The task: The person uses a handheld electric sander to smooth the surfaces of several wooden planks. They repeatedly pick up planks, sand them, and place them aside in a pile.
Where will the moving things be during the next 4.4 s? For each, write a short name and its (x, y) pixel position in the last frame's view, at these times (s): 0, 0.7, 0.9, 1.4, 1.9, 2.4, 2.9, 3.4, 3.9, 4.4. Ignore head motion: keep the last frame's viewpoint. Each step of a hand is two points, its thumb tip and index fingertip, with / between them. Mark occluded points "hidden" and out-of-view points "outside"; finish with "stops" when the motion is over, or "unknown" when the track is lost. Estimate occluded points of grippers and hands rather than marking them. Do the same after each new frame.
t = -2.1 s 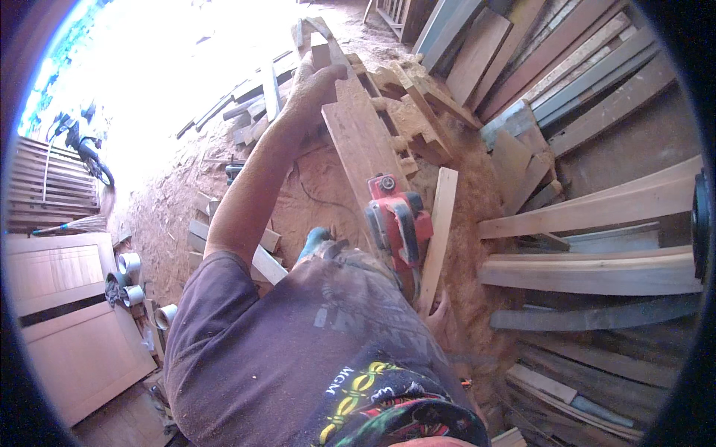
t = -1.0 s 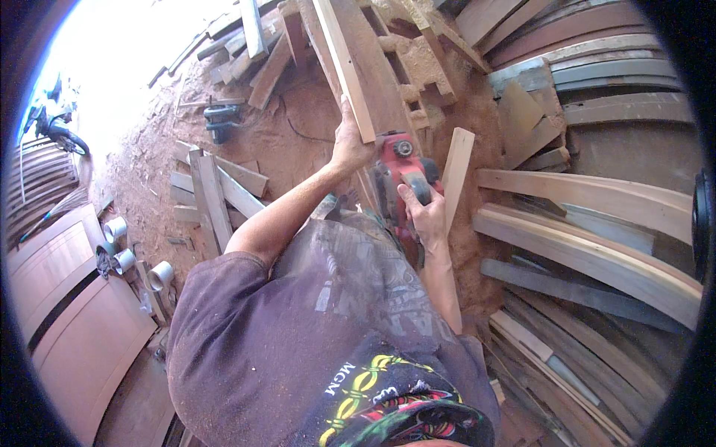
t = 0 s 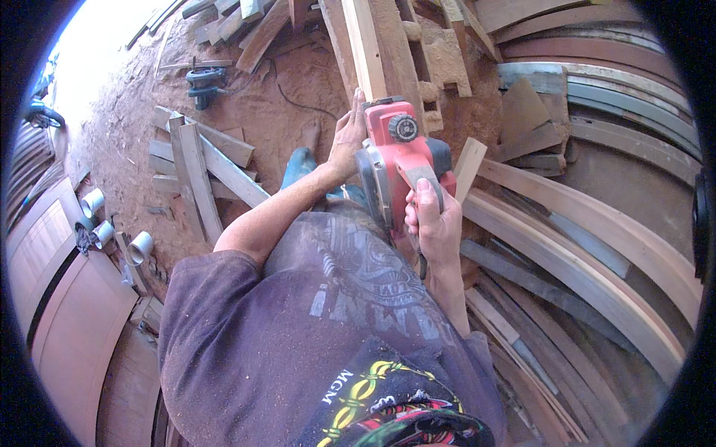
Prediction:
red electric planer: (403, 165) (395, 123) (404, 186) (389, 100) outside outside outside (471, 181) (446, 203) (427, 225)
pale wooden plank with knots: (365, 45) (363, 38) (369, 60) (362, 30) (365, 34) (365, 17) (369, 25) (365, 37) (340, 11) (335, 4)
left hand: (380, 142)/(360, 95) (381, 150)/(384, 127) (377, 138)/(375, 104) (373, 162)/(380, 123) (382, 100)/(362, 50) (386, 107)/(359, 57) (392, 110)/(360, 58) (383, 107)/(360, 44) (346, 38)/(317, 13) (307, 27)/(308, 13)
right hand: (422, 180)/(410, 200) (417, 129)/(400, 150) (424, 198)/(409, 213) (412, 99)/(400, 128) outside unknown

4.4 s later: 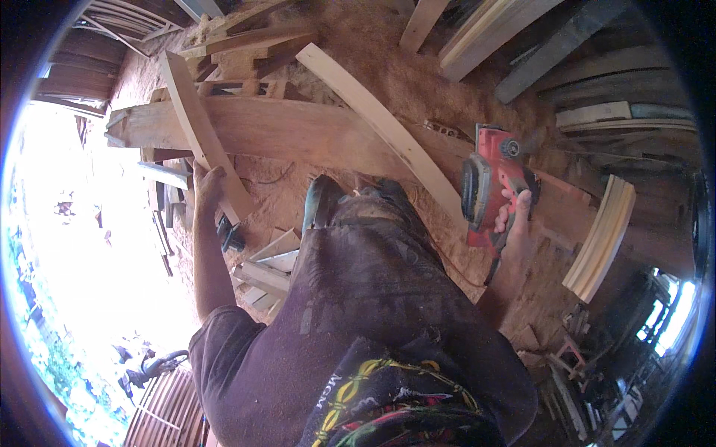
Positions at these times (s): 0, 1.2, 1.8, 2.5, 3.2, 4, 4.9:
red electric planer: (496, 190) (498, 196) (502, 196) (444, 174) (442, 164) stops
pale wooden plank with knots: (202, 136) (230, 166) stops
pale wooden plank: (386, 126) (386, 126) (393, 172) (200, 154) (199, 144) (205, 139) (186, 134)
left hand: (221, 165)/(209, 154) (452, 183)/(448, 196) (400, 158)/(401, 157) (222, 179)/(211, 175) (208, 129)/(189, 135) (211, 135)/(187, 134) (194, 147)/(179, 154)
right hand: (526, 190)/(505, 193) (542, 199)/(514, 194) (536, 199)/(514, 197) (455, 167)/(447, 174) (446, 173)/(440, 167) (449, 177)/(451, 168) (443, 191)/(446, 183)

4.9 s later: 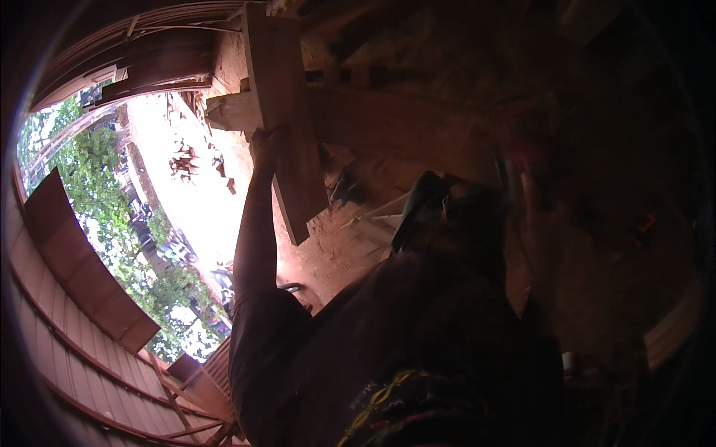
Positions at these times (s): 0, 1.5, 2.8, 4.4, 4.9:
red electric planer: (524, 156) hidden hidden (630, 274) (630, 274)
pale wooden plank with knots: (300, 140) (300, 140) (300, 140) (384, 137) (385, 121)
pale wooden plank: (272, 121) (231, 175) (250, 190) (271, 172) (227, 155)
left hand: (284, 129)/(273, 135) (210, 144)/(215, 138) (257, 118)/(239, 124) (262, 257)/(272, 246) (208, 230)/(205, 218)
right hand: (517, 186)/(530, 174) (471, 253)/(471, 256) (462, 230)/(466, 235) (478, 181)/(494, 139) (505, 175)/(504, 117)

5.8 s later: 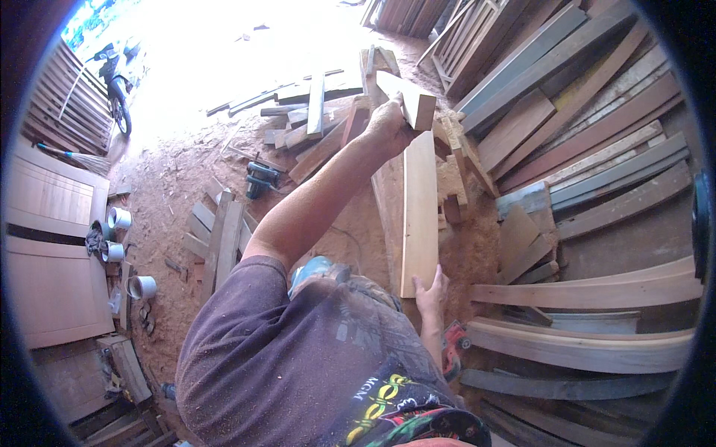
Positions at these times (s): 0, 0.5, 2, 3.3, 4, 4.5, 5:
red electric planer: (453, 350) (453, 350) (443, 355) (404, 232) (395, 143) (391, 114) (386, 87)
pale wooden plank with knots: (421, 212) (421, 210) (418, 183) stops
pale wooden plank: (407, 98) (397, 102) (391, 180) (396, 180) (395, 178) (399, 199) (399, 182)
left hand: (398, 91)/(417, 96) (386, 94)/(404, 99) (386, 197)/(372, 186) (391, 219)/(396, 222) (395, 223)/(382, 194) (406, 233)/(376, 207) (410, 235)/(379, 217)
right hand: (415, 278)/(441, 265) (412, 279)/(440, 265) (464, 359)/(446, 358) (425, 239)/(413, 258) (414, 135)/(406, 157) (410, 106)/(404, 128) (402, 70)/(398, 88)

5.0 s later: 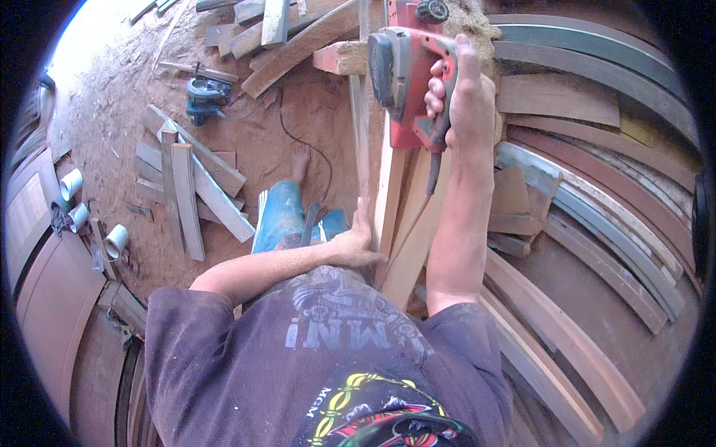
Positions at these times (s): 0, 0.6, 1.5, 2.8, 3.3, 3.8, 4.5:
red electric planer: (412, 69) (409, 18) (412, 326) (385, 311) (391, 318) stops
pale wooden plank with knots: (416, 212) (416, 212) (416, 212) (416, 212) (416, 212) (403, 222) (402, 228)
pale wooden plank: (389, 162) (397, 138) (368, 139) (327, 139) (321, 139) (308, 140) (305, 125)
left hand: (387, 261)/(356, 204) (388, 258)/(357, 198) (378, 214)/(349, 169) (320, 189)/(312, 188) (316, 188)/(307, 181) (302, 188)/(295, 179) (282, 167)/(283, 164)
right hand: (464, 38)/(437, 67) outside (431, 337)/(410, 326) (396, 317)/(382, 316) (387, 264)/(416, 260) (359, 258)/(385, 243) (343, 252)/(340, 232)

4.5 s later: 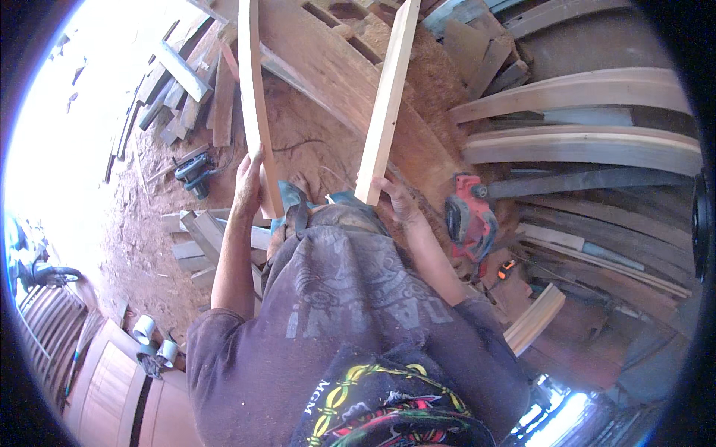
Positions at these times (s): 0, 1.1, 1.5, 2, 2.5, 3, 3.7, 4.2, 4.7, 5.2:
pale wooden plank with knots: (387, 101) (370, 115) (349, 93) (326, 102) (357, 95) (314, 71) stops
pale wooden plank: (254, 106) (373, 81) (376, 66) (341, 66) (324, 57) (317, 49) (318, 74) (250, 18) (254, 31) (239, 28)
left hand: (260, 146)/(267, 151) (354, 146)/(338, 135) (348, 154)/(331, 144) (339, 76)/(326, 64) (349, 57)/(324, 47) (337, 56)/(318, 38) (362, 62)/(333, 41) (294, 6)/outside outside outside
right hand: (374, 179)/(362, 170) (354, 178)/(346, 150) (330, 173)/(329, 141) (349, 159)/(334, 145) (339, 172)/(332, 135) (319, 194)/(326, 184) (335, 225)/(328, 228) (329, 239)/(321, 243) (320, 256)/(311, 260) (317, 257)/(309, 263)

